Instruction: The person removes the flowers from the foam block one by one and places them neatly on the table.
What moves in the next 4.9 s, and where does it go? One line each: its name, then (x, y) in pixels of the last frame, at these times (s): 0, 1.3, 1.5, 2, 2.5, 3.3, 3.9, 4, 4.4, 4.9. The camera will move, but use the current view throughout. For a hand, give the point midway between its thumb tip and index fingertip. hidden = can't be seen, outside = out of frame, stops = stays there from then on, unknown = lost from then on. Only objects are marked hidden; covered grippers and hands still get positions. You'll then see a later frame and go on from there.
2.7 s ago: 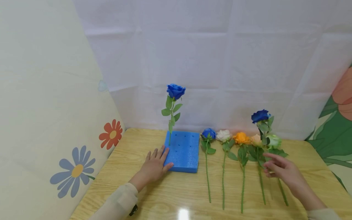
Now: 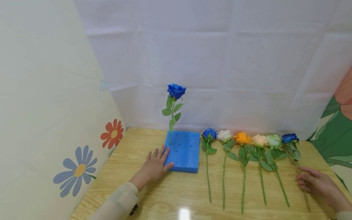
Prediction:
right hand: (285, 168) (284, 163) (280, 158) (259, 149) (242, 143) (225, 138) (213, 135) (211, 135) (203, 135) (193, 135)

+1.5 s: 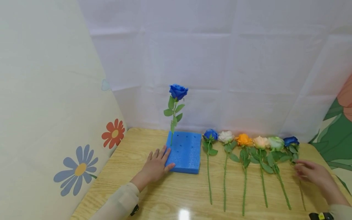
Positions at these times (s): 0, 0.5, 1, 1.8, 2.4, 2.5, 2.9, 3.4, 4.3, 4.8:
right hand: (282, 160) (260, 151) (244, 144) (227, 139) (214, 136) (212, 136) (204, 136) (194, 135) (180, 134) (173, 132)

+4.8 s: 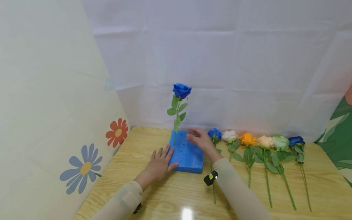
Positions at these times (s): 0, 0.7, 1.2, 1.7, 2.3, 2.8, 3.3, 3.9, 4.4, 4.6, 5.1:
bright blue rose with light green leaves: (178, 113) (178, 113) (178, 113) (175, 115) (182, 107) (185, 110) (192, 112) (205, 116) (215, 118) (219, 120) (235, 124)
right hand: (176, 132) (167, 132) (165, 132) (163, 132) (166, 125) (171, 128) (177, 130) (191, 134) (202, 138) (205, 139) (219, 143)

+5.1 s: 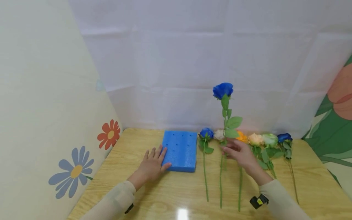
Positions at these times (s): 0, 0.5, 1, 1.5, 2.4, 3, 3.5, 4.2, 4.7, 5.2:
bright blue rose with light green leaves: (225, 123) (238, 127) (246, 130) (258, 134) (284, 144) (297, 147) (305, 153) (309, 158) (309, 159) hidden
right hand: (211, 142) (224, 146) (232, 149) (243, 155) (270, 164) (284, 164) (293, 168) (300, 173) (300, 173) unknown

